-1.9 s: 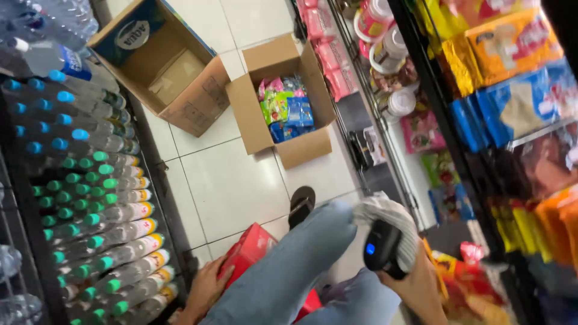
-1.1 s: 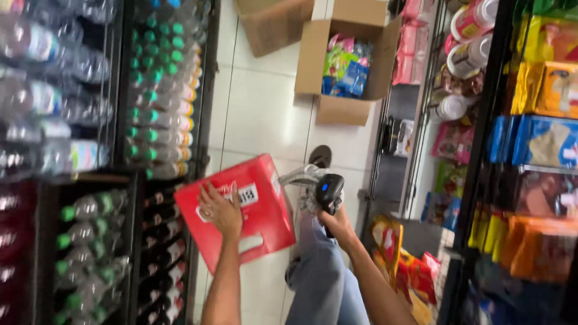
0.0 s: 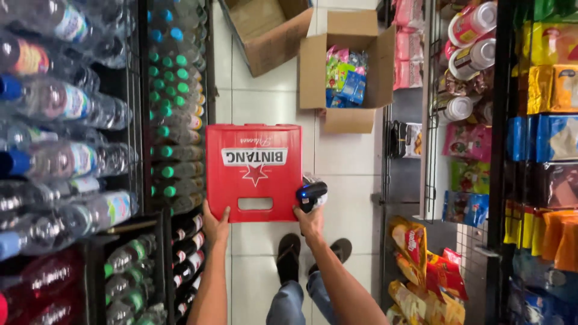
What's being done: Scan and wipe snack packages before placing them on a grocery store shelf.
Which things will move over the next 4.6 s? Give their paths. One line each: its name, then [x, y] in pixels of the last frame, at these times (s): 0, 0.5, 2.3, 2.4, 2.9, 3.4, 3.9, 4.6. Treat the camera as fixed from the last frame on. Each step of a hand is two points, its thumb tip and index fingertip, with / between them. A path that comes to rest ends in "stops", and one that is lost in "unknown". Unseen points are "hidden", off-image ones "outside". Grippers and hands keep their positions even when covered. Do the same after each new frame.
red Bintang crate: [254, 172] [245, 143] [305, 147] stops
black barcode scanner: [311, 195] [327, 195] [346, 194] [344, 190] [341, 141] [340, 132] [372, 101] [366, 100]
checkered cloth: [313, 185] [318, 182] [355, 165] [360, 167] [356, 156] [356, 186] [403, 203] [424, 165]
left hand: [229, 208]/[205, 198] [228, 177]/[204, 159] unknown
right hand: [294, 208]/[313, 196] [315, 209]/[321, 203] [332, 174]/[344, 179] [330, 171]/[342, 179] [313, 152]/[351, 163] [351, 196]/[362, 209] [398, 199]/[414, 214] [416, 159]/[440, 159]

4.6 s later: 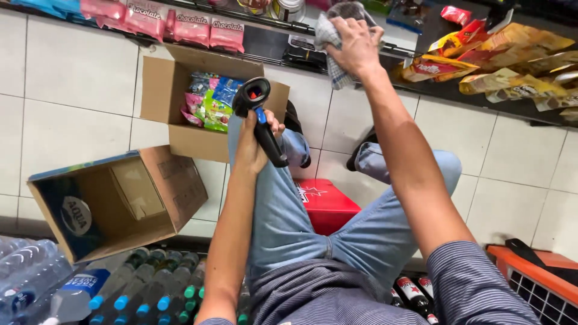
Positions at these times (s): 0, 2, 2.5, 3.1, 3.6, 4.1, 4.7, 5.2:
black barcode scanner: [258, 116] [280, 168] [311, 209] [308, 219] [263, 147] [306, 213] [309, 222] [229, 124]
checkered cloth: [336, 41] hidden [359, 62] [355, 46] [332, 54] [367, 53] [352, 53] [348, 46]
left hand: [248, 112]/[267, 117] [275, 190]/[277, 144] [298, 213]/[326, 189] [297, 219]/[323, 196] [261, 171]/[254, 125] [286, 215]/[293, 201] [292, 219]/[301, 208] [231, 147]/[213, 121]

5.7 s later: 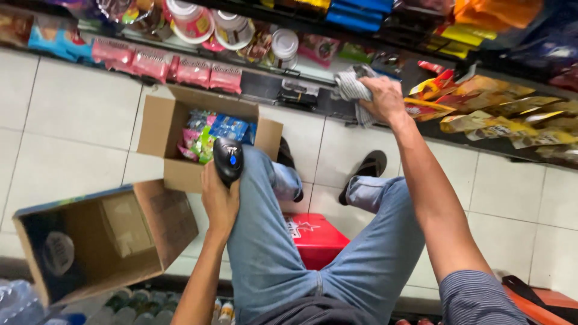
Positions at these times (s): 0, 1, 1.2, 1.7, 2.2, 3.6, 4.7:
black barcode scanner: [228, 161] [229, 167] [231, 165] [230, 159] [231, 157] [258, 11] outside
checkered cloth: [355, 88] [363, 106] [350, 106] [376, 113] [384, 100] [354, 169] [364, 174]
left hand: [236, 175]/[218, 156] [235, 184]/[215, 163] [237, 180]/[219, 162] [238, 179]/[216, 159] [238, 177]/[216, 159] [249, 43]/outside [207, 91]/[189, 75]
right hand: [359, 103]/[356, 80] [358, 112]/[365, 90] [338, 112]/[347, 77] [379, 108]/[381, 101] [390, 95]/[386, 83] [354, 152]/[352, 141] [365, 156]/[365, 144]

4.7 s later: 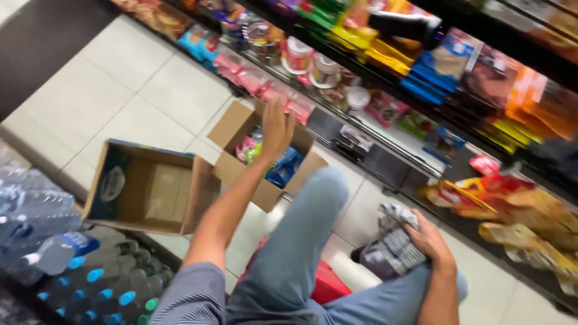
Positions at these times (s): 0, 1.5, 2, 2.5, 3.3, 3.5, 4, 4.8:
checkered cloth: [396, 242] [396, 234] [391, 231] [395, 226] [390, 225] [372, 201] [311, 201] [295, 221]
empty Aqua cardboard box: [149, 188] [149, 188] [120, 182] [127, 139] [144, 198] [139, 201] stops
open cardboard box of snack packets: [265, 155] [250, 173] [245, 177] [245, 177] [245, 177] [245, 177] [243, 181] [241, 185]
left hand: [293, 113]/[285, 95] [231, 195]/[216, 183] [170, 190]/[164, 191] [129, 173]/[130, 170] [172, 256]/[189, 257] [215, 238]/[224, 243] [224, 213]/[226, 216] [194, 199]/[193, 203]
right hand: [403, 225]/[406, 214] [396, 221]/[398, 208] [398, 221]/[400, 207] [398, 219]/[401, 205] [392, 210]/[394, 192] [372, 183]/[369, 174] [269, 182]/[290, 180] [284, 179]/[288, 180]

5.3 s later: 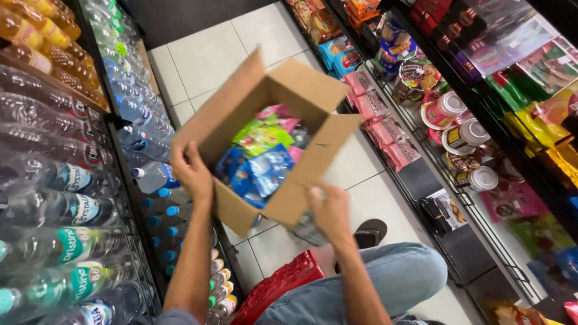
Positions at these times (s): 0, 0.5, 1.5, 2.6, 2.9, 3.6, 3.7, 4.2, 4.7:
checkered cloth: [310, 228] [282, 226] [410, 264] [368, 253] [372, 228] [390, 234] [391, 235] [434, 265] outside
open cardboard box of snack packets: [262, 144] [228, 146] [229, 148] [279, 200] [289, 194] [309, 207] [311, 209] [327, 214] [327, 214]
left hand: [193, 142]/[192, 147] [161, 164]/[151, 161] [245, 216]/[244, 211] [221, 251]/[226, 251] [232, 241]/[239, 242] [201, 150]/[196, 146] [260, 158]/[259, 154] [330, 174]/[333, 160] [322, 174]/[321, 169]
right hand: [310, 187]/[307, 180] [275, 187]/[275, 185] [461, 251]/[436, 243] [341, 244]/[339, 219] [360, 228]/[359, 209] [365, 237]/[369, 213] [367, 237]/[372, 212] [470, 286]/[476, 277] outside

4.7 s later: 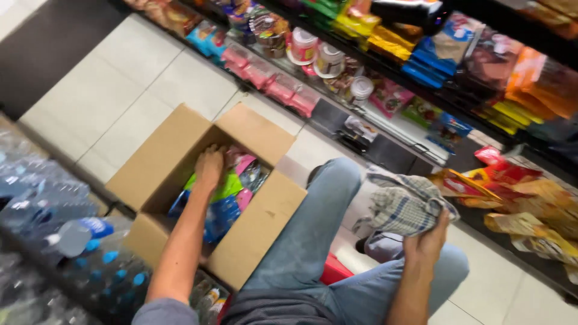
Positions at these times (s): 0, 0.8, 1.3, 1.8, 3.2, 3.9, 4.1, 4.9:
checkered cloth: [402, 204] [391, 199] [385, 215] [393, 205] [373, 189] [364, 201] [378, 214] [367, 228]
blue snack packet: [221, 215] [225, 212] [286, 174] [353, 184] [347, 184] [346, 179] [351, 184] [346, 175]
left hand: [225, 153]/[223, 149] [221, 214]/[220, 192] [281, 153]/[299, 160] [353, 153]/[379, 162] [346, 154]/[378, 156] [338, 147]/[371, 146] [341, 149]/[374, 149] [341, 147]/[363, 149]
right hand: [449, 208]/[436, 194] [411, 198]/[420, 183] [417, 203]/[410, 197] [399, 203]/[422, 195] [353, 206]/[364, 186] [349, 213]/[356, 194] [386, 200]/[397, 188] [389, 200]/[388, 190]

